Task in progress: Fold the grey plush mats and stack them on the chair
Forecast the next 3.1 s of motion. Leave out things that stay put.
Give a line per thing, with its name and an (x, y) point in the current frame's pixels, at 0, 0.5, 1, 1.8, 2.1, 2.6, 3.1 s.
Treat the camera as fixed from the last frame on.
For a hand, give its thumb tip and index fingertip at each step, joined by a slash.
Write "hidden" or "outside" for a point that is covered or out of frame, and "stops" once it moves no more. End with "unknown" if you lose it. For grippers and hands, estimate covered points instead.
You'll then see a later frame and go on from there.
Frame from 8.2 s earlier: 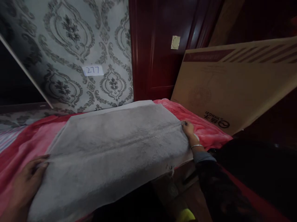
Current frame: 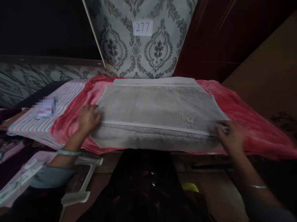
left hand: (103, 113)/(101, 108) (134, 125)/(140, 122) (130, 124)/(132, 125) (130, 130)/(132, 131) (138, 120)/(140, 112) (104, 118)/(102, 111) (135, 111)/(134, 104)
right hand: (213, 126)/(212, 125) (173, 128)/(168, 125) (173, 129)/(168, 129) (174, 133)/(171, 134) (156, 122)/(154, 114) (150, 127)/(147, 118) (164, 115)/(164, 106)

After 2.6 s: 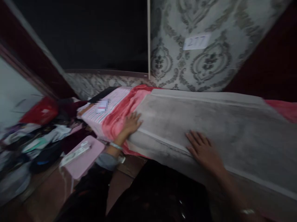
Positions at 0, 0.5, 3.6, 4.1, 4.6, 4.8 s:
left hand: (140, 121)/(139, 115) (172, 123)/(171, 114) (147, 97)/(147, 95) (158, 111)/(159, 106) (138, 116)/(138, 111) (141, 119)/(141, 115)
right hand: (186, 144)/(184, 134) (211, 137)/(212, 126) unknown

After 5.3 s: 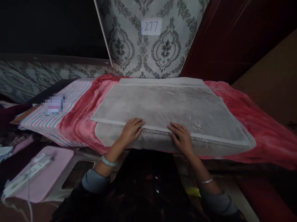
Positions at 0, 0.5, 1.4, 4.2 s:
grey plush mat with embroidered motif: (163, 110) (163, 110) (161, 109) (173, 113)
left hand: (143, 128)/(146, 124) (137, 127)/(143, 126) (136, 122)/(136, 115) (116, 90)/(114, 90)
right hand: (169, 133)/(166, 127) (173, 132)/(167, 130) (168, 129)/(164, 121) (200, 138)/(200, 127)

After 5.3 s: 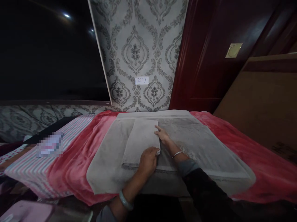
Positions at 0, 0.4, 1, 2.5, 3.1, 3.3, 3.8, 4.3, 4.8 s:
grey plush mat with embroidered motif: (165, 143) (170, 144) (173, 145) (173, 145) (174, 145) (173, 146) (170, 146) (168, 147) (150, 147)
left hand: (154, 155)/(160, 150) (169, 161)/(175, 156) (176, 162)/(180, 156) (140, 170)/(140, 148) (137, 167)/(140, 151) (136, 168)/(139, 155) (139, 154)/(135, 147) (146, 159)/(145, 143) (115, 147)/(114, 136)
right hand: (154, 132)/(155, 125) (169, 135)/(166, 128) (172, 135)/(169, 129) (172, 141)/(171, 134) (177, 144)/(177, 136) (179, 144)/(177, 136) (147, 130)/(146, 126) (145, 131)/(145, 125) (126, 117)/(127, 113)

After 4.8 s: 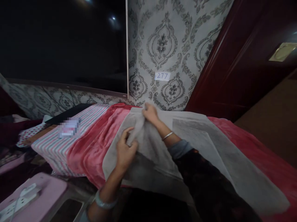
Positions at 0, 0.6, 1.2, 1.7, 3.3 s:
grey plush mat with embroidered motif: (167, 147) (165, 146) (165, 146) (169, 146) (155, 143)
left hand: (135, 141)/(134, 129) (151, 155)/(152, 144) (168, 170)/(169, 157) (168, 172)/(171, 163) unknown
right hand: (144, 111)/(144, 107) (161, 130)/(163, 125) (216, 161)/(217, 156) (224, 166)/(217, 161) (168, 143)/(168, 139)

